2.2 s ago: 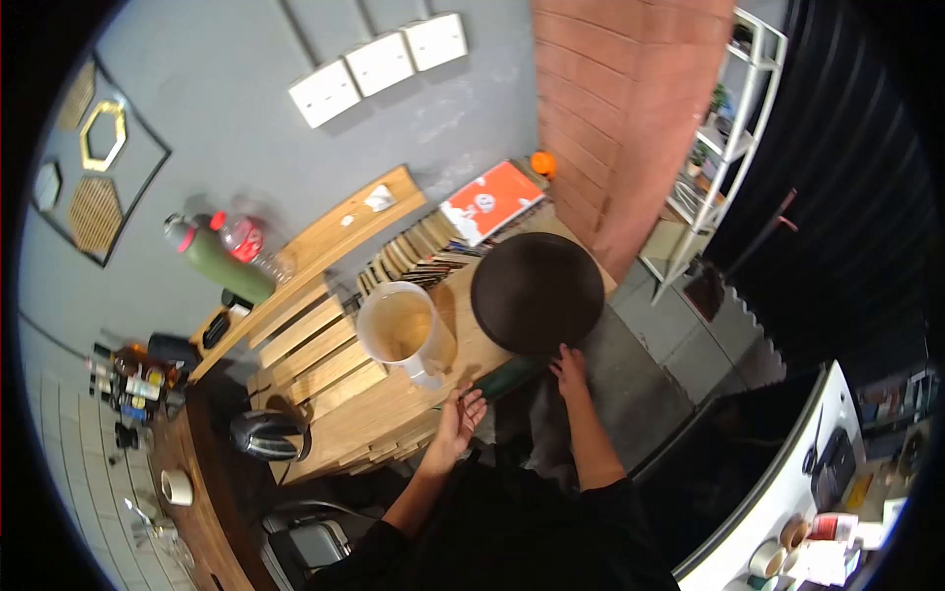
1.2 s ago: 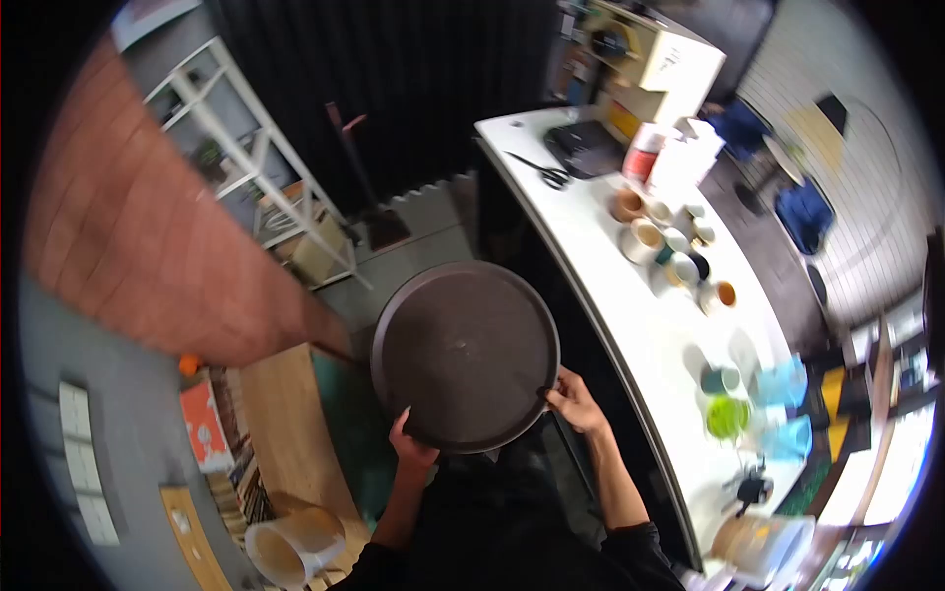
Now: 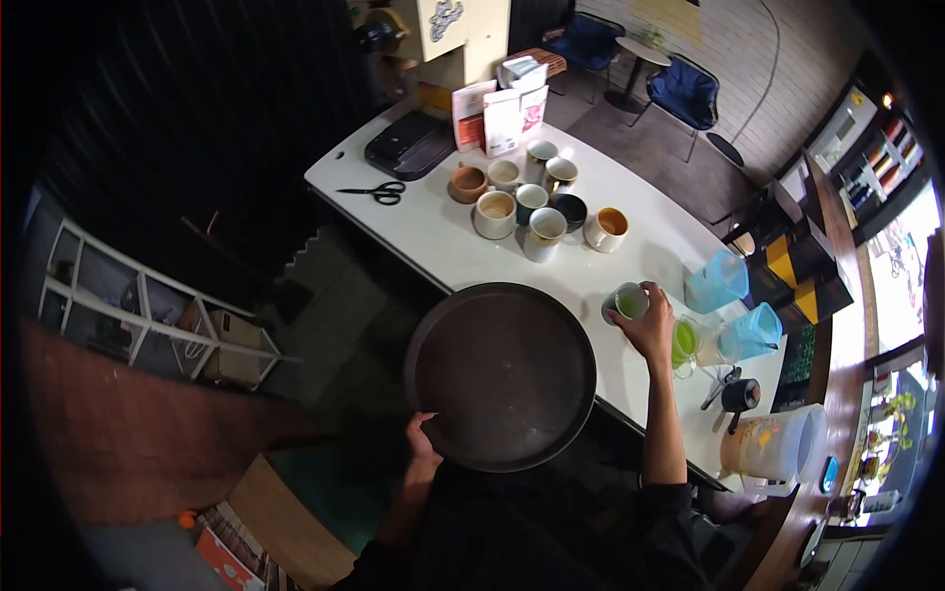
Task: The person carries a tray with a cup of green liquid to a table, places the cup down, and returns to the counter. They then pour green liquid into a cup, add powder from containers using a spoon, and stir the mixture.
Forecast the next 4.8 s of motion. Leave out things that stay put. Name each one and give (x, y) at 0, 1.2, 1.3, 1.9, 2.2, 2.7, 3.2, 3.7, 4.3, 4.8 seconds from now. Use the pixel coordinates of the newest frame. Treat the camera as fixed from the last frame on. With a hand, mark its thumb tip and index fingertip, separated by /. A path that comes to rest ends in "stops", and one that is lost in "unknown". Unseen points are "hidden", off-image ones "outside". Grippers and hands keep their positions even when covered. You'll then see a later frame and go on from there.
round dark brown tray: (501, 377) (317, 337) (309, 314) (263, 220) (248, 165) (293, 111) (357, 62) (425, 41) (517, 31) (580, 29)
teal cup with white interior: (628, 304) (282, 320) (271, 291) (262, 213) (252, 165) (293, 114) (354, 62) (426, 44) (518, 31) (579, 29)
left hand: (428, 407)/(442, 396) (288, 402)/(297, 392) (278, 382)/(287, 374) (228, 270)/(232, 268) (218, 213)/(224, 211) (262, 133)/(269, 135) (334, 68)/(338, 71) (409, 37)/(414, 46) (498, 32)/(501, 42) (557, 29)/(557, 38)
right hand: (613, 310)/(641, 283) (306, 330)/(273, 307) (294, 304)/(262, 279) (300, 143)/(302, 144) (296, 122)/(304, 130) (335, 97)/(340, 106) (389, 66)/(389, 70) (455, 52)/(460, 58) (540, 38)/(548, 42) (603, 36)/(610, 41)

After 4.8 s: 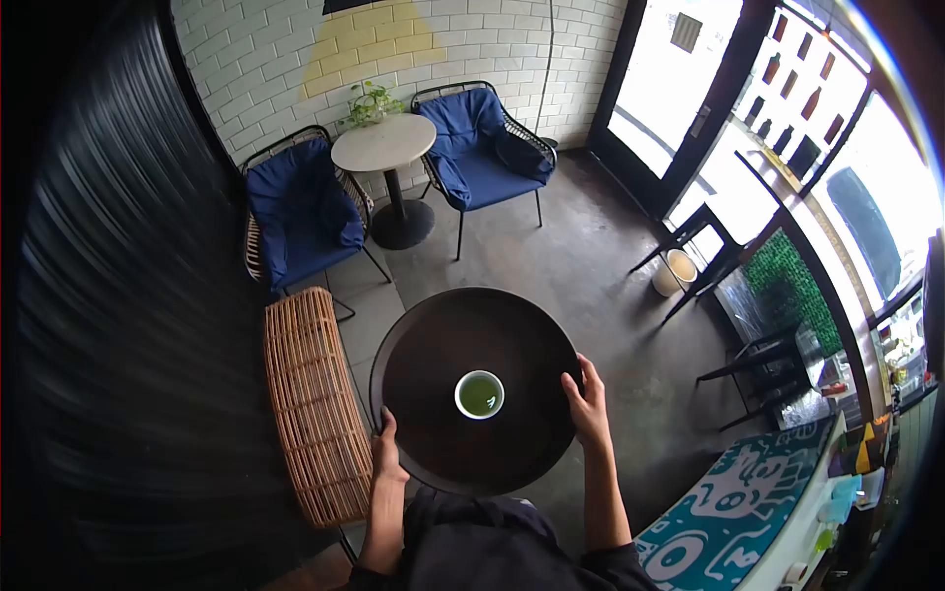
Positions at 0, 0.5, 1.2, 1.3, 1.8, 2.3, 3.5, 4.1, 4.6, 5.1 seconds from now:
round dark brown tray: (477, 390) (429, 231) (377, 186) (372, 185) (347, 172) (342, 174) (351, 192) (427, 377) (481, 573) outside
teal cup with white interior: (478, 394) (429, 213) (363, 116) (359, 117) (350, 95) (353, 126) (343, 103) hidden hidden hidden
left hand: (387, 405)/(399, 407) (361, 252)/(368, 270) (329, 204)/(335, 220) (325, 202)/(331, 216) (307, 179)/(311, 198) (312, 184)/(318, 192) (356, 226)/(360, 240) (515, 377)/(499, 389) (571, 544)/(553, 555) outside
right hand: (563, 371)/(569, 351) (493, 204)/(504, 189) (369, 146)/(365, 127) (366, 145)/(362, 128) (348, 111)/(355, 102) (352, 143)/(355, 132) (329, 153)/(329, 170) (332, 380)/(333, 398) outside outside

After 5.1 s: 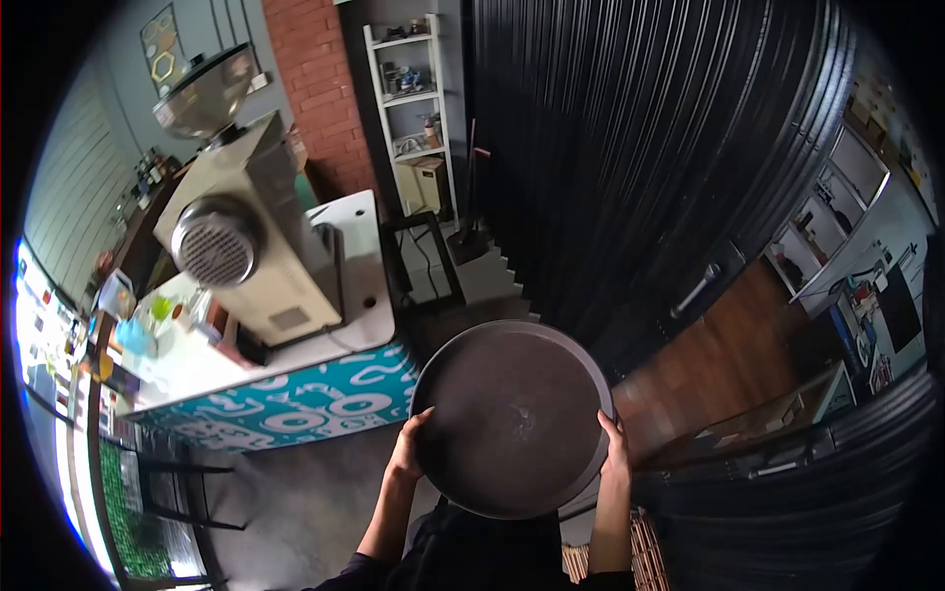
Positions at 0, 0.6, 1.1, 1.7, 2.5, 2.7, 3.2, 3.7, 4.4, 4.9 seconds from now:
round dark brown tray: (512, 420) (512, 225) (472, 162) (386, 150) (288, 178) (277, 179) (273, 182) (275, 172) (265, 175) (265, 175)
left hand: (423, 409)/(446, 404) (450, 236)/(462, 234) (424, 171)/(428, 176) (356, 174)/(365, 177) (269, 195)/(274, 197) (255, 197)/(260, 200) (253, 187)/(254, 197) (260, 186)/(257, 199) (228, 210)/(229, 215) (217, 239)/(216, 247)
right hand: (600, 410)/(600, 400) (567, 212)/(563, 220) (510, 148)/(511, 153) (404, 127)/(402, 132) (311, 167)/(308, 170) (302, 168)/(302, 169) (301, 175)/(310, 175) (298, 170)/(303, 162) (233, 211)/(232, 212) (215, 250)/(217, 250)

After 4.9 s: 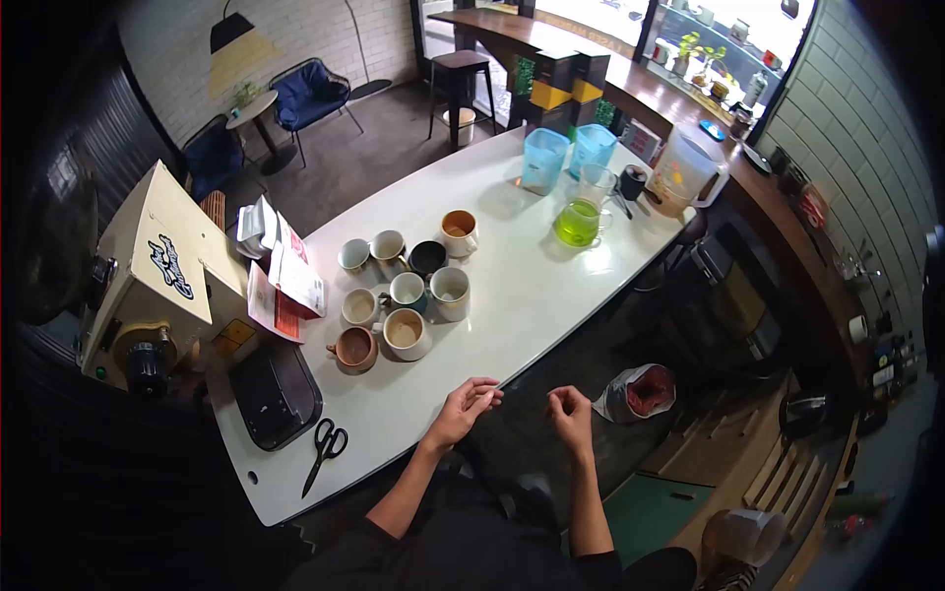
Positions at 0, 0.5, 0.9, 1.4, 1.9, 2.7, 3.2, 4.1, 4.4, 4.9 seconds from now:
teal cup with white interior: (409, 293) (409, 293) (409, 293) (409, 293) (406, 285) (404, 281) (406, 284) (408, 282) (411, 281) (395, 273)
white mug with orange-brown interior: (459, 230) (459, 230) (459, 230) (459, 230) (459, 230) (459, 230) (459, 230) (479, 243) (499, 251) (515, 252)
left hand: (491, 391)/(498, 380) (498, 326)/(502, 314) (455, 278)/(443, 269) (420, 301)/(385, 277) (420, 291)/(388, 275) (419, 281)/(384, 274) (423, 284)/(387, 278) (420, 303)/(380, 277) (419, 293)/(385, 269) (406, 282)/(368, 261)
right hand: (552, 391)/(550, 393) (553, 299)/(550, 305) (507, 254)/(508, 260) (473, 256)/(479, 260) (469, 252)/(477, 256) (474, 252)/(483, 254) (467, 251)/(467, 250) (499, 241)/(503, 258) (522, 248)/(524, 263) (537, 252)/(538, 269)

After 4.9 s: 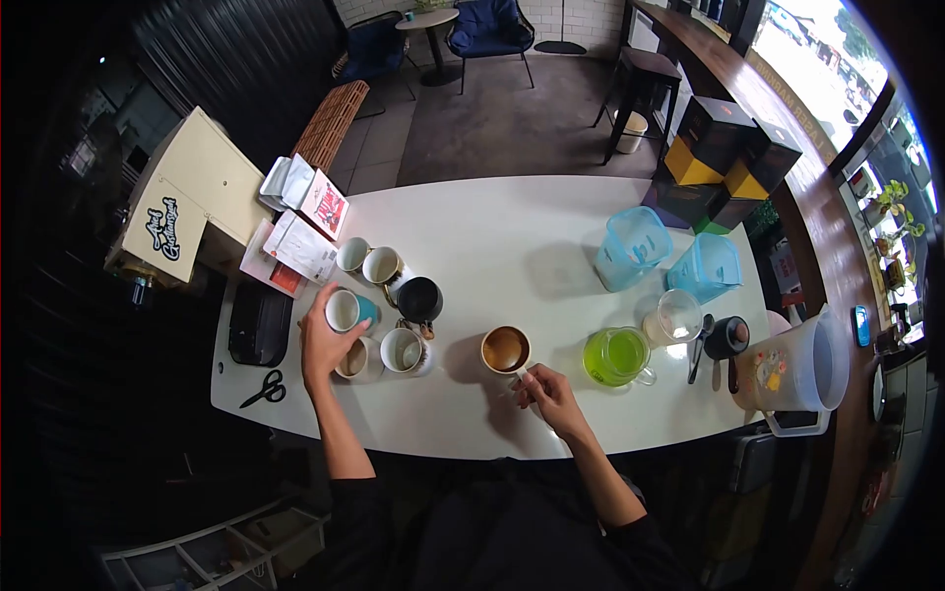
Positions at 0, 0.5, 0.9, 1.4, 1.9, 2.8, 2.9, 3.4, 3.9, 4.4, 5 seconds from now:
teal cup with white interior: (350, 312) (324, 365) (449, 386) (510, 389) (557, 370) stops
white mug with orange-brown interior: (505, 352) (493, 335) (478, 313) (470, 303) stops
left hand: (365, 321)/(339, 281) (272, 370)/(312, 310) (476, 417)/(461, 342) (542, 400)/(522, 358) (574, 383)/(569, 349) (582, 378)/(572, 343) (580, 379)/(571, 343) stops
right hand: (525, 370)/(519, 384) (506, 356)/(507, 363) (487, 360)/(499, 344) (518, 394)/(516, 381) (663, 373)/(667, 364) (654, 353)/(648, 378) (656, 354)/(651, 379) (654, 345)/(659, 375) (639, 342)/(647, 367) stops

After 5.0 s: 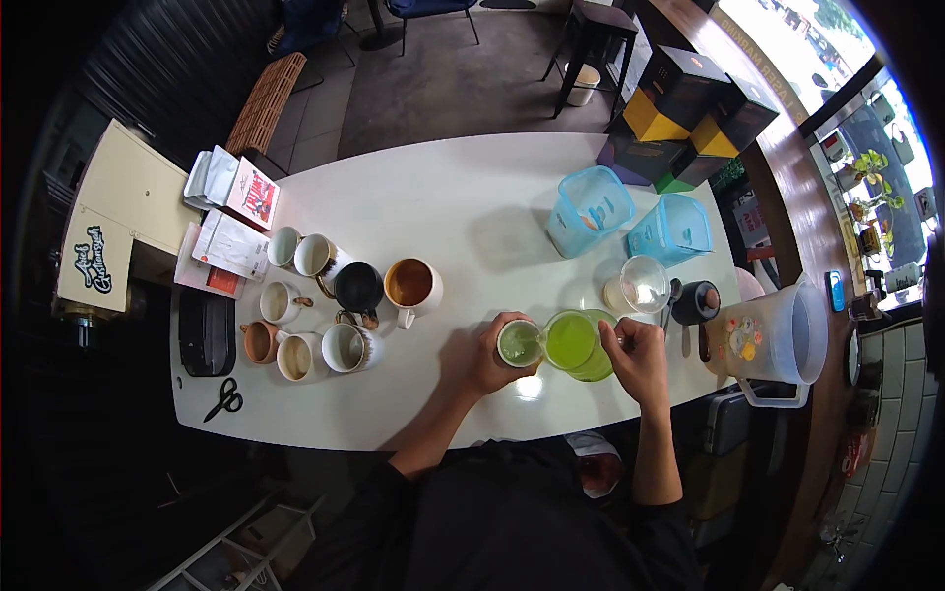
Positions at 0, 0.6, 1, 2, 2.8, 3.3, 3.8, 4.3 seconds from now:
small glass pitcher of green liquid: (577, 343) (575, 346) (573, 346) (576, 329) (579, 321) stops
left hand: (536, 362)/(527, 322) (537, 362)/(527, 321) (535, 361)/(526, 321) (542, 363)/(529, 310) (458, 410)/(453, 392) (350, 578)/(348, 566) outside outside
right hand: (601, 321)/(613, 343) (600, 326)/(611, 345) (597, 324)/(610, 346) (617, 321)/(615, 351) (556, 367)/(557, 373) (374, 547)/(378, 550) outside outside

